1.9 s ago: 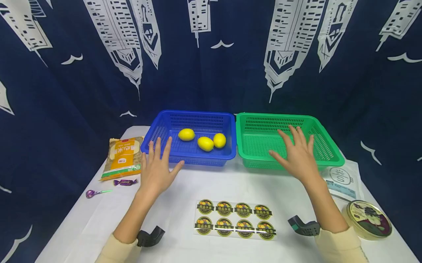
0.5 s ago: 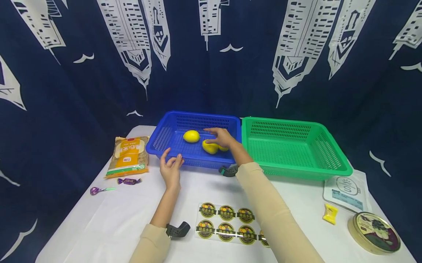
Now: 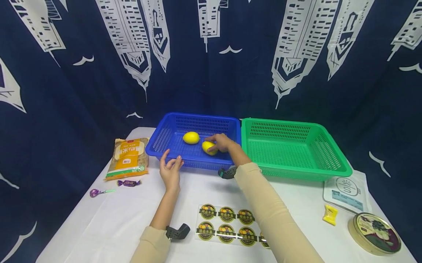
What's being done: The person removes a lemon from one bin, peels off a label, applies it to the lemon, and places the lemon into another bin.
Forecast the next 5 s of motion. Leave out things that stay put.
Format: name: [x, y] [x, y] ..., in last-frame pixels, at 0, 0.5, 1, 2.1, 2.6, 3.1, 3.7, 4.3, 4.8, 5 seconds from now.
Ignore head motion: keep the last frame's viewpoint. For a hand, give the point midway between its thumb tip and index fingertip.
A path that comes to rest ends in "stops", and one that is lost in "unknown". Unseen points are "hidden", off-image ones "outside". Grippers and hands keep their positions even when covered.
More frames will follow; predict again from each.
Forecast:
yellow lemon: [210, 148] [210, 148] [208, 146] [241, 191] [240, 198] [240, 197] [240, 195] stops
left hand: [179, 153] [179, 154] [179, 153] [180, 154] [181, 154] [179, 157] [210, 197] [212, 208] [214, 204] [215, 204]
right hand: [211, 145] [211, 146] [210, 144] [242, 193] [242, 196] [244, 195] [246, 191] [229, 205] [221, 201] [222, 202]

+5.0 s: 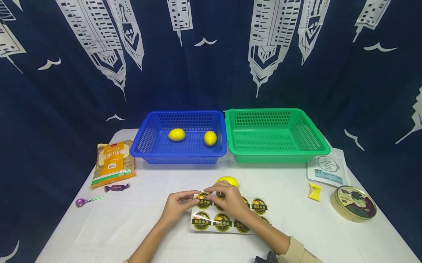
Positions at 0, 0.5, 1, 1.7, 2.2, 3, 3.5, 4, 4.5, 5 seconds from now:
round black and gold sticker: [204, 202] [203, 203] [222, 204] [233, 185] [229, 185] stops
sheet of round stickers: [231, 213] [231, 215] [235, 222] stops
left hand: [203, 197] [202, 194] [203, 198] [228, 183] [228, 184] [228, 185] [228, 185] [228, 185] [228, 181] [228, 181]
right hand: [210, 194] [211, 198] [231, 199] [241, 179] [235, 178] [234, 178] [232, 182] [233, 183] stops

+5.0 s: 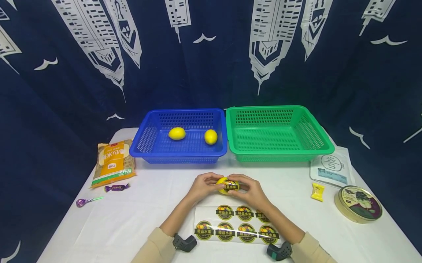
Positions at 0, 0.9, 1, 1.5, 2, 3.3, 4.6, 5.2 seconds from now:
yellow lemon: [228, 185] [228, 185] [228, 186] [227, 186] [227, 185] [224, 182] [279, 122] [274, 140]
round black and gold sticker: [231, 186] [228, 188] [228, 187] [228, 187] [228, 185] [224, 183] [282, 122] [276, 139]
left hand: [228, 181] [228, 182] [228, 182] [227, 182] [229, 184] [230, 183] [288, 121] [282, 138]
right hand: [234, 186] [236, 181] [236, 181] [237, 182] [237, 181] [272, 164] [314, 152] [314, 153]

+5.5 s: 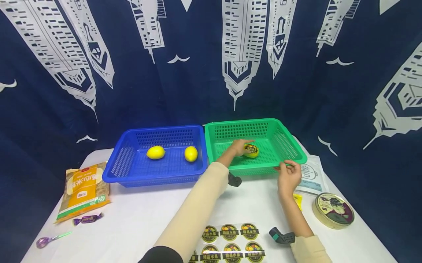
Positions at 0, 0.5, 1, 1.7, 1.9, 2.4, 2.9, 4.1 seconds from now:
yellow lemon: [191, 154] [191, 154] [191, 154] [191, 154] [191, 154] [188, 154] [187, 155] [181, 150]
left hand: [257, 146] [198, 139] [132, 169] [136, 172] stops
right hand: [288, 162] [287, 160] [227, 136] [187, 143] [188, 147] [190, 153] [189, 156] [183, 150]

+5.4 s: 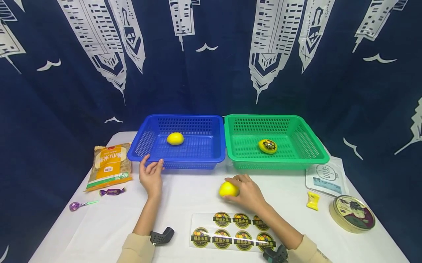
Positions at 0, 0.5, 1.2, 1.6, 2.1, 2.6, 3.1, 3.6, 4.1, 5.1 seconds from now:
yellow lemon: [229, 191] [228, 193] [229, 181] [229, 181] [229, 181] [229, 181] [229, 181] [230, 180] [227, 188] [227, 193]
round black and gold sticker: [222, 219] [222, 219] [222, 219] [222, 219] [223, 216] [223, 216] [230, 210] [237, 204] [237, 199] [228, 194]
left hand: [160, 157] [160, 157] [203, 191] [209, 214] [210, 208] [210, 207] [214, 196] [232, 179] [232, 189] [231, 195]
right hand: [229, 188] [231, 192] [237, 192] [232, 207] [229, 209] [230, 209] [238, 205] [246, 200] [244, 193] [234, 186]

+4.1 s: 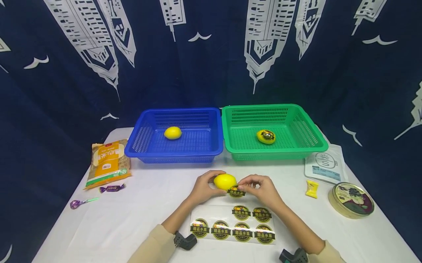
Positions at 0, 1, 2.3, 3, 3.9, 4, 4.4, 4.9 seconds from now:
round black and gold sticker: [236, 191] [227, 186] [227, 185] [228, 186] [229, 187] stops
right hand: [243, 186] [233, 179] [233, 180] [232, 184] unknown

